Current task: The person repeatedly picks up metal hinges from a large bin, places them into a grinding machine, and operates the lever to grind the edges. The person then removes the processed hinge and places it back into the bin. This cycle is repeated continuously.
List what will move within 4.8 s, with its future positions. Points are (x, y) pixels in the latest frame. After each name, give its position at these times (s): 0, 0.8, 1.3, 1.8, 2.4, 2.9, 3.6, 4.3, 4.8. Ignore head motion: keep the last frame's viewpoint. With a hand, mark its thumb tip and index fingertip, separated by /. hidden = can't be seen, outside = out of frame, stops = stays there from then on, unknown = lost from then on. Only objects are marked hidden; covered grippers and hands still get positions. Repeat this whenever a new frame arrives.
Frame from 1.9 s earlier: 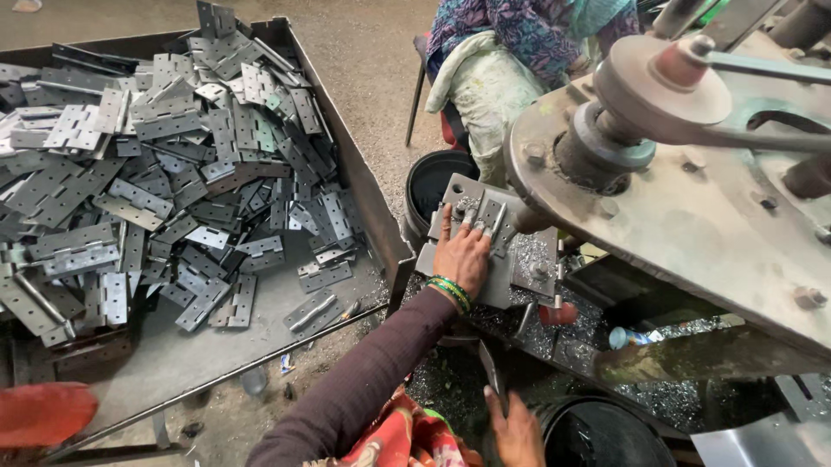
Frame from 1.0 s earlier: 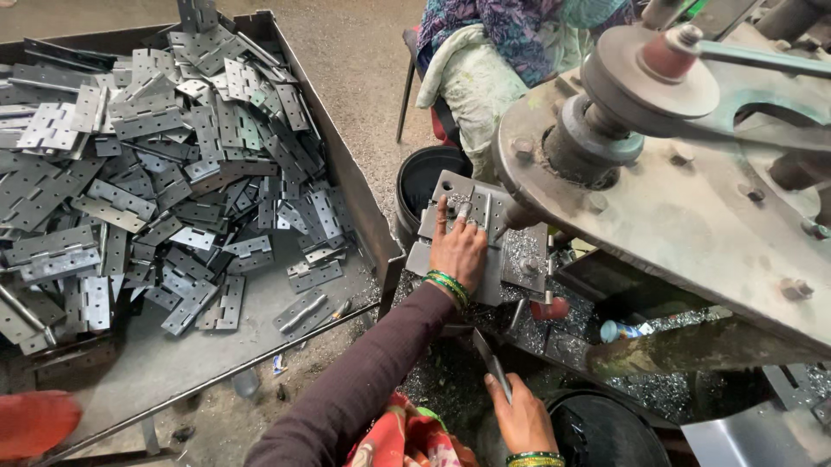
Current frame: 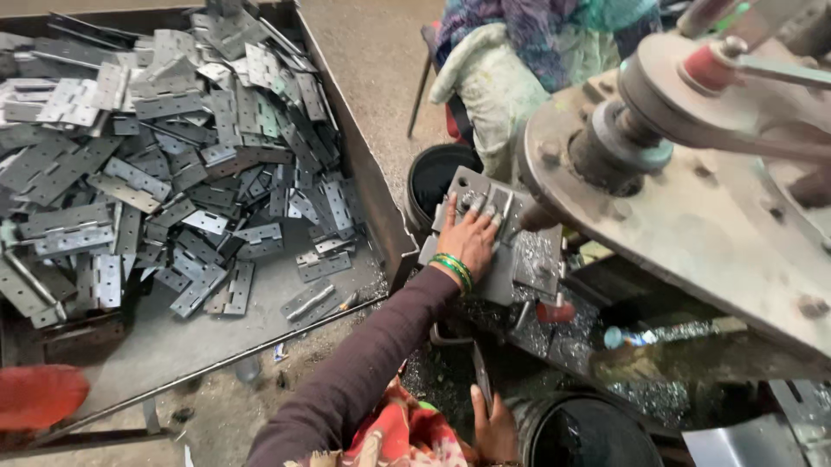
steel butt hinge: (496, 211) (492, 315) (493, 268) (486, 254) (486, 264) (480, 264) (482, 263) (485, 254) (485, 254)
left hand: (489, 239)/(496, 217) (479, 319)/(491, 295) (496, 316)/(499, 292) (479, 290)/(479, 267) (477, 304)/(485, 268) (457, 300)/(469, 281) (462, 294)/(474, 273) (469, 282)/(477, 270) (468, 277)/(476, 266)
right hand: (451, 419)/(476, 369) (493, 389)/(504, 407) (491, 392)/(503, 400) (491, 390)/(502, 398) (479, 393)/(491, 403) (474, 390)/(488, 397) (481, 396)/(489, 408) (480, 397)/(490, 408) (478, 392)/(492, 395)

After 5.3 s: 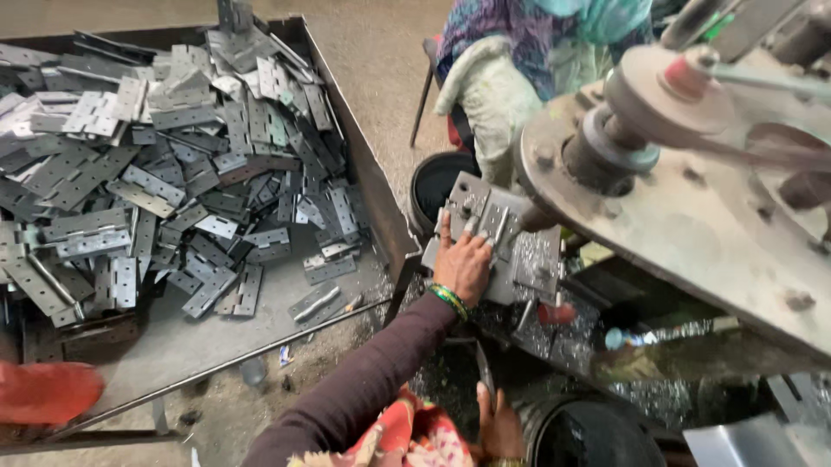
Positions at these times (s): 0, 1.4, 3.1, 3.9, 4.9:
steel machine lever handle: (486, 376) (498, 363) (486, 362) (484, 369) (486, 381)
left hand: (483, 259)/(484, 253) (481, 243)/(484, 240) (298, 310)/(287, 283) (299, 298)/(300, 276) (287, 308)/(287, 300)
right hand: (489, 379)/(497, 386) (496, 373)/(506, 386) (483, 374)/(494, 374) (473, 380)/(488, 385) (476, 397)/(488, 397)

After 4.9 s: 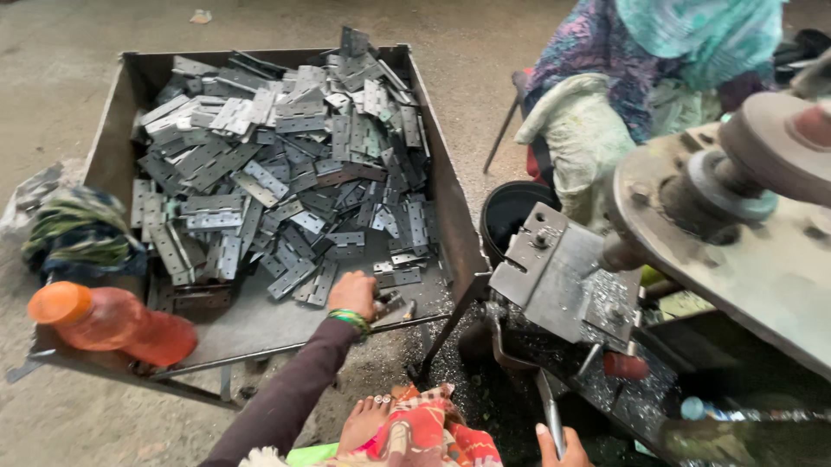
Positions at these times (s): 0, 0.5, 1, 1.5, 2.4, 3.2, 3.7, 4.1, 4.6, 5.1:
steel butt hinge: (386, 304) (564, 320) (575, 324) (564, 294) (563, 291) (570, 267) (566, 271) (567, 271) (569, 266) (574, 256)
left hand: (376, 298)/(376, 291) (553, 316)/(542, 290) (577, 355)/(577, 302) (555, 327)/(559, 286) (545, 308)/(555, 291) (559, 282)/(562, 269) (548, 294)/(556, 280) (554, 290)/(563, 275) (551, 290)/(556, 279) (562, 275)/(563, 268)
right hand: (539, 424)/(551, 428) (547, 436)/(557, 439) (543, 433)/(562, 440) (553, 419)/(562, 423) (536, 417)/(545, 430) (538, 419)/(550, 433) (535, 423)/(549, 435) (534, 415)/(557, 423) (534, 411)/(560, 409) (533, 423)/(550, 435)

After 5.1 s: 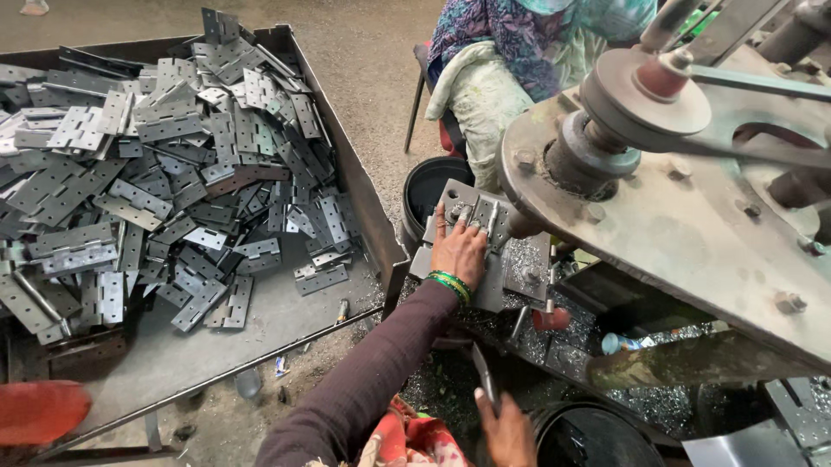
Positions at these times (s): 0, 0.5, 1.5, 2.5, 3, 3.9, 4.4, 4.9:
steel butt hinge: (488, 223) (485, 230) (476, 311) (456, 282) (478, 286) (477, 271) stops
left hand: (479, 245)/(480, 237) (471, 251)/(476, 238) (446, 333)/(464, 320) (451, 300)/(451, 273) (494, 343)/(493, 304) (460, 299)/(464, 281) (460, 302)/(465, 283) (452, 303)/(461, 280)

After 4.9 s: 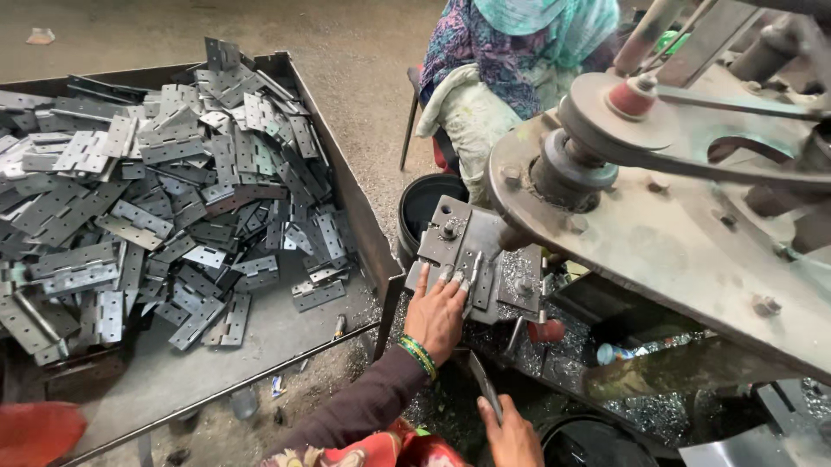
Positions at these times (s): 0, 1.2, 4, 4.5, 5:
steel butt hinge: (196, 323) (196, 323) (184, 341) (175, 353) (181, 356)
left hand: (454, 309)/(462, 286) (451, 290)/(461, 273) (204, 361)/(173, 343) (205, 352)/(175, 341) (192, 349)/(176, 346)

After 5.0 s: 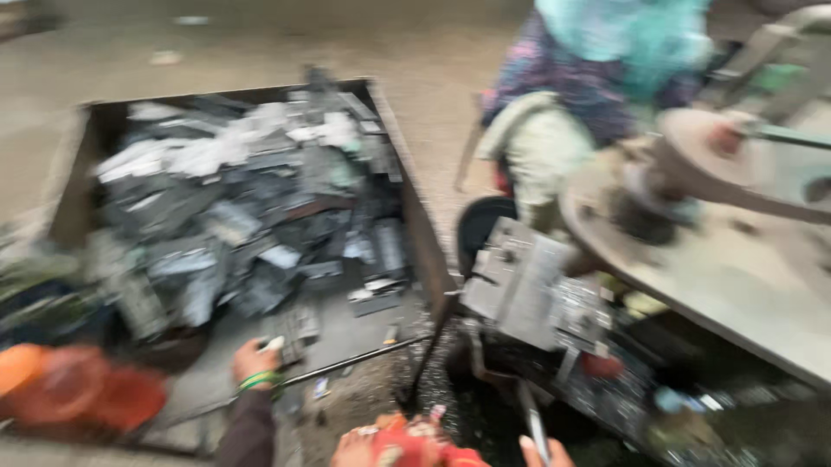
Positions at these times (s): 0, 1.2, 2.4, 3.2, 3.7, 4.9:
steel machine lever handle: hidden (531, 440) (529, 422) (524, 435) (518, 436) (532, 426)
steel butt hinge: (269, 337) (549, 346) (530, 312) (536, 304) (533, 306) (534, 293)
left hand: (283, 331)/(269, 327) (523, 366)/(523, 331) (508, 338)/(519, 320) (522, 322)/(527, 311) (509, 329)/(519, 313) (520, 308)/(521, 309)

